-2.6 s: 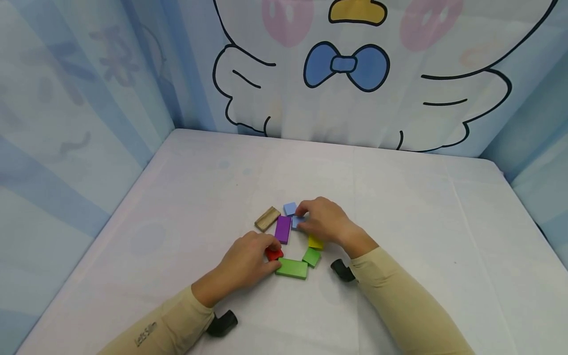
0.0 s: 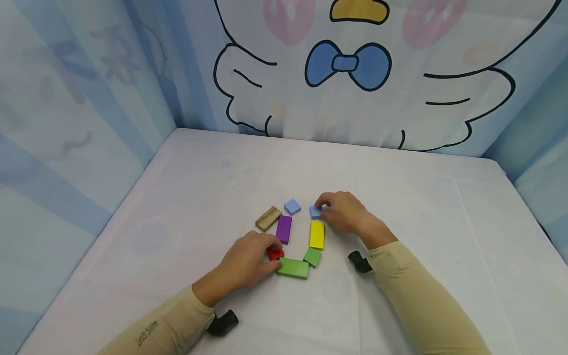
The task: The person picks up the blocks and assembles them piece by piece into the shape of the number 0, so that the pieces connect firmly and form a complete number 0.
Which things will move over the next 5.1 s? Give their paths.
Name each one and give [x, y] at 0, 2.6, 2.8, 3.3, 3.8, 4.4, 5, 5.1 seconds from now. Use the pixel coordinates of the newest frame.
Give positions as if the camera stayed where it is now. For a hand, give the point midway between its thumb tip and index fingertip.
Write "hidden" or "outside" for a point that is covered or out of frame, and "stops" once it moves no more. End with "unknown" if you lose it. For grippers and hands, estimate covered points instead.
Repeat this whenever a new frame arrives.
right hand: [320, 209] [322, 212] [322, 211] [321, 211] [319, 224] [318, 237] [317, 242] [317, 242]

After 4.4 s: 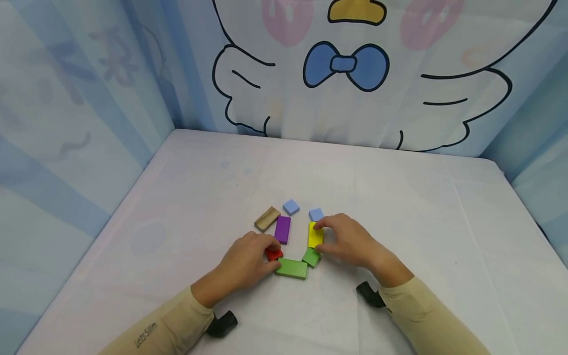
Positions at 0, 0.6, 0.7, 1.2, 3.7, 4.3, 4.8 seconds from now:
left hand: [281, 258] [281, 258] [281, 258] [282, 254] [283, 228] [279, 228] [276, 227]

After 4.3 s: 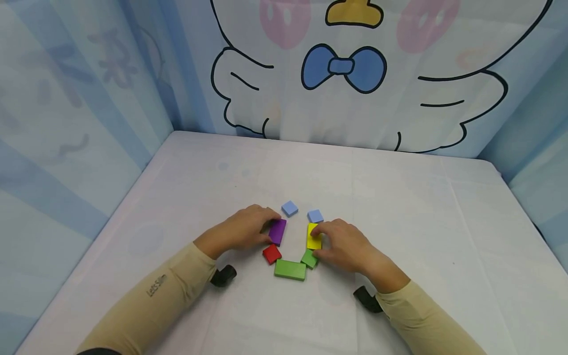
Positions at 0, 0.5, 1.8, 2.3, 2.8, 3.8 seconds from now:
left hand: [278, 230] [274, 229] [275, 230] [275, 230] [276, 223] [282, 203]

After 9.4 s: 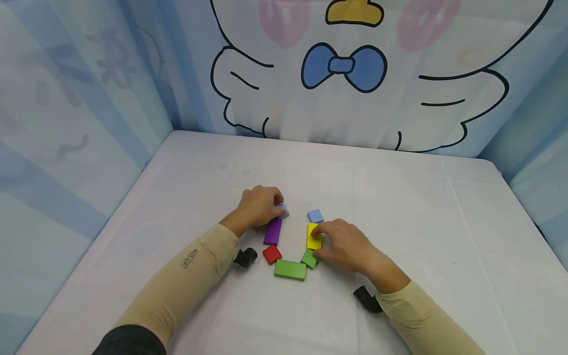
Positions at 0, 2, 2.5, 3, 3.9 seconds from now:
left hand: [285, 207] [268, 213] [261, 211] [259, 207] [262, 202]

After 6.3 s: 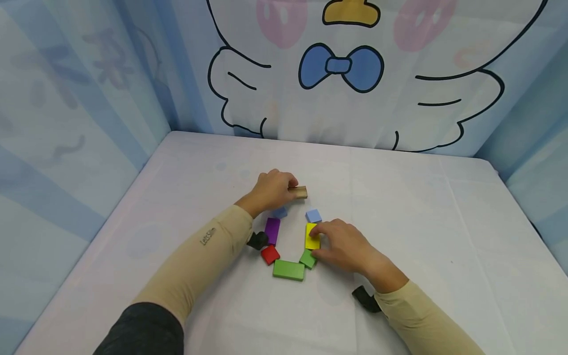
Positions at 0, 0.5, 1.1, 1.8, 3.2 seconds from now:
natural wood rectangular block: [296, 193] [295, 198] [297, 198] [299, 204] [299, 207]
left hand: [298, 191] [296, 194] [298, 196] [302, 200] [301, 204]

